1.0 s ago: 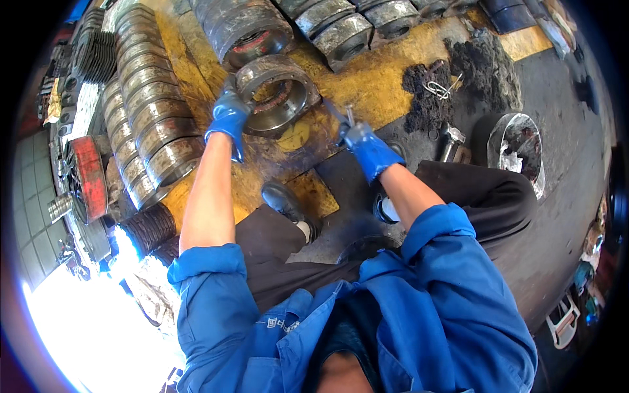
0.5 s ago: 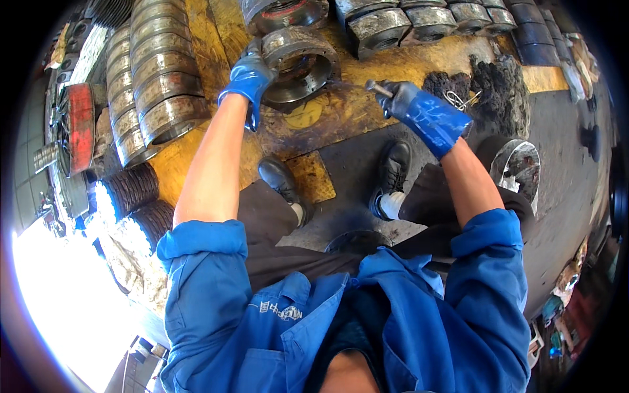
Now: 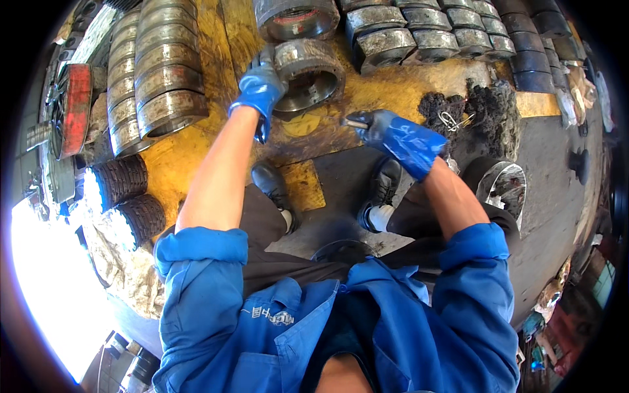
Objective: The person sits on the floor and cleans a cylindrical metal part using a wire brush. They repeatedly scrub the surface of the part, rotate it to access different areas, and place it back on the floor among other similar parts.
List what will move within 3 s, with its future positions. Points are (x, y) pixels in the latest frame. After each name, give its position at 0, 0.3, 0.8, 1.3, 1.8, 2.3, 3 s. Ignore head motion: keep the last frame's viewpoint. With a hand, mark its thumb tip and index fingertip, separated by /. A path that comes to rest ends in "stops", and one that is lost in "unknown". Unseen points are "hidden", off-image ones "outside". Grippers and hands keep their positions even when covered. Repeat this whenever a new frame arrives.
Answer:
wide steel ring: (307, 76) (324, 84) (315, 85) (311, 87) (300, 87) (277, 112) (298, 87)
long flat metal scraper: (355, 124) (400, 129) (413, 98) (362, 54) (331, 55) (342, 60) (365, 44)
left hand: (283, 79)/(265, 48) (310, 102)/(289, 61) (289, 81)/(271, 64) (290, 58)/(282, 58) (268, 76)/(280, 77) (276, 131)/(287, 121) (315, 109)/(320, 105)
right hand: (365, 126)/(352, 119) (415, 138)/(412, 139) (426, 117)/(418, 108) (361, 75)/(363, 61) (326, 76)/(337, 59) (347, 88)/(351, 71) (384, 70)/(385, 52)

